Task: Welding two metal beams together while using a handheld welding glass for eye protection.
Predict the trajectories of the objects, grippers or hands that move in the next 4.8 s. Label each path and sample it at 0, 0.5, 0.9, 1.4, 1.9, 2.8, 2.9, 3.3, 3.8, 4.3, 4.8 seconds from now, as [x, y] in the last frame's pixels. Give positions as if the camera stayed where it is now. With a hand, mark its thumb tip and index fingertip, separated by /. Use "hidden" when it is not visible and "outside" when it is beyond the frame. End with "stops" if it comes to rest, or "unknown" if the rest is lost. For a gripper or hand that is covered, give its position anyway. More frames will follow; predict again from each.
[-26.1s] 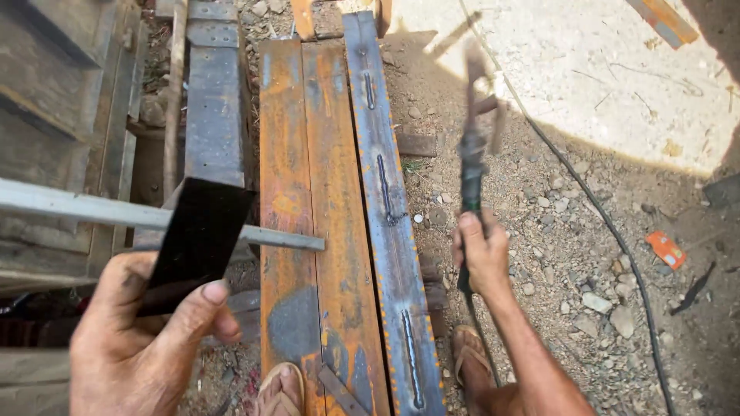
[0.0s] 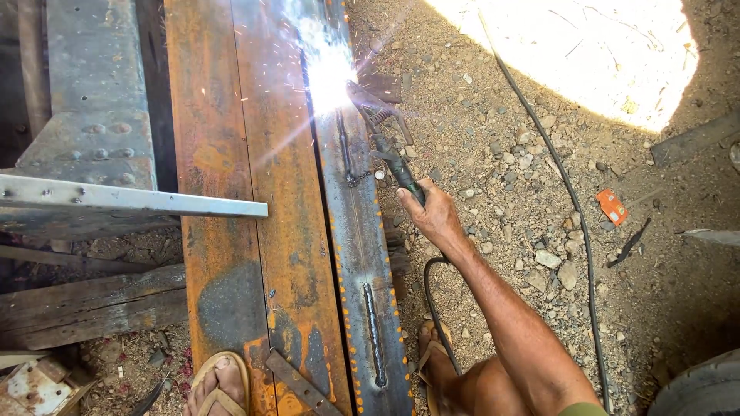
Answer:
welding electrode holder with dark green handle: [391, 156] [407, 151] [461, 218] [474, 250] [449, 278] [429, 258] [426, 258] [426, 259] [430, 259] [428, 254] [427, 253]
right hand: [400, 193]/[412, 199] [413, 191]/[417, 194] [461, 256]/[444, 260] [475, 291]/[459, 291] [456, 323]/[455, 324] [439, 291]/[439, 299] [439, 289]/[439, 299] [439, 294]/[440, 290] [442, 292]/[446, 296] [439, 285]/[443, 292] [438, 285]/[441, 288]

